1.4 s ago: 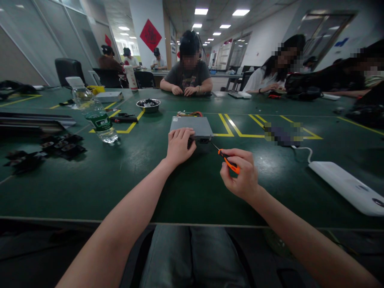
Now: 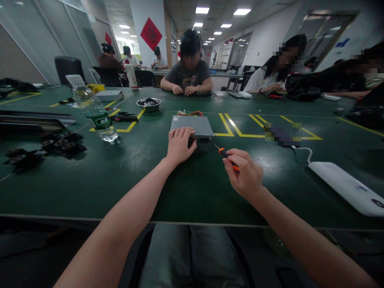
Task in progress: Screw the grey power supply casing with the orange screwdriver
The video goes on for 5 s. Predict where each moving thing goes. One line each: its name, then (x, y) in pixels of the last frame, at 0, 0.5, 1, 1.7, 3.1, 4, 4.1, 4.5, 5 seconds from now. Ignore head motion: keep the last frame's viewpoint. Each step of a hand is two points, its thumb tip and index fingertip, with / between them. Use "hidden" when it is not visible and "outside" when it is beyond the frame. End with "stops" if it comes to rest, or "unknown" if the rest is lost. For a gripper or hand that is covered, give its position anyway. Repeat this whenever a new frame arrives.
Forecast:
orange and black screwdriver: (226, 158) (224, 160) (225, 160) (211, 162) (211, 159) (215, 156) (215, 155) (209, 159) (205, 160)
right hand: (223, 163)/(224, 158) (220, 166)/(220, 163) (221, 167)/(223, 162) (211, 172)/(209, 169) (213, 168)/(206, 168) (214, 165)/(213, 159) (212, 164)/(212, 158) (207, 165)/(206, 164) (204, 173)/(197, 171)

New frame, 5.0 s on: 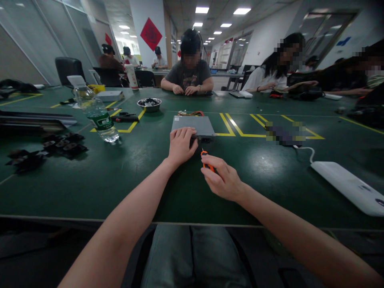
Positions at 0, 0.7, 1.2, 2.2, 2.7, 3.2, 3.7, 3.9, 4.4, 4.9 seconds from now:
orange and black screwdriver: (207, 160) (208, 162) (210, 160) (213, 159) (213, 160) (214, 158) (211, 159) (209, 158) (214, 157) (215, 157)
right hand: (206, 173)/(200, 172) (204, 174)/(202, 174) (210, 171)/(205, 171) (211, 170)/(206, 170) (211, 169)/(208, 166) (212, 167)/(209, 165) (211, 170)/(207, 169) (209, 171)/(204, 171) (216, 166)/(212, 164) (214, 166)/(212, 162)

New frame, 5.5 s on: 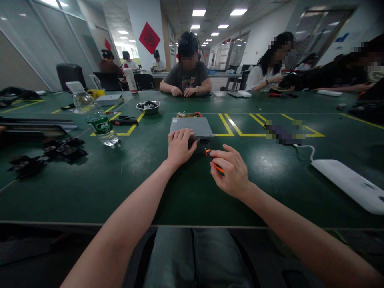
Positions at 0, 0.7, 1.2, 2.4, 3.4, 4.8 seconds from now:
orange and black screwdriver: (213, 159) (212, 160) (210, 159) (228, 158) (224, 162) (227, 158)
right hand: (213, 165)/(210, 164) (211, 166)/(209, 165) (211, 169)/(206, 169) (225, 162)/(226, 160) (220, 165)/(217, 161) (222, 162)/(223, 157)

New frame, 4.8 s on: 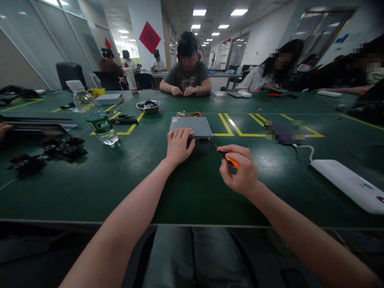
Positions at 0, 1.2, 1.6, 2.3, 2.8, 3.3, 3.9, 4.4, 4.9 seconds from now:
orange and black screwdriver: (226, 157) (226, 156) (226, 155) (225, 157) (224, 158) (212, 160) (207, 159) stops
right hand: (222, 162)/(223, 156) (222, 159)/(224, 156) (221, 160)/(225, 155) (220, 161)/(223, 159) (219, 162)/(221, 160) (209, 169)/(209, 168) (205, 169)/(204, 168) (207, 168)/(201, 168) (207, 170)/(200, 169)

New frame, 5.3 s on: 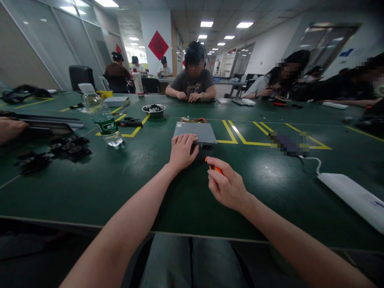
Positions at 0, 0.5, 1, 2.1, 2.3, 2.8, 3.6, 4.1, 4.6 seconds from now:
orange and black screwdriver: (211, 166) (212, 167) (210, 166) (216, 166) (216, 165) (216, 165) (216, 167) (217, 168) (221, 168)
right hand: (211, 178)/(206, 175) (208, 178)/(205, 178) (210, 180)/(204, 180) (216, 176)/(211, 173) (213, 174)/(212, 171) (214, 174)/(213, 172) (216, 175)/(212, 172) (216, 175)/(212, 171) (220, 176)/(217, 173)

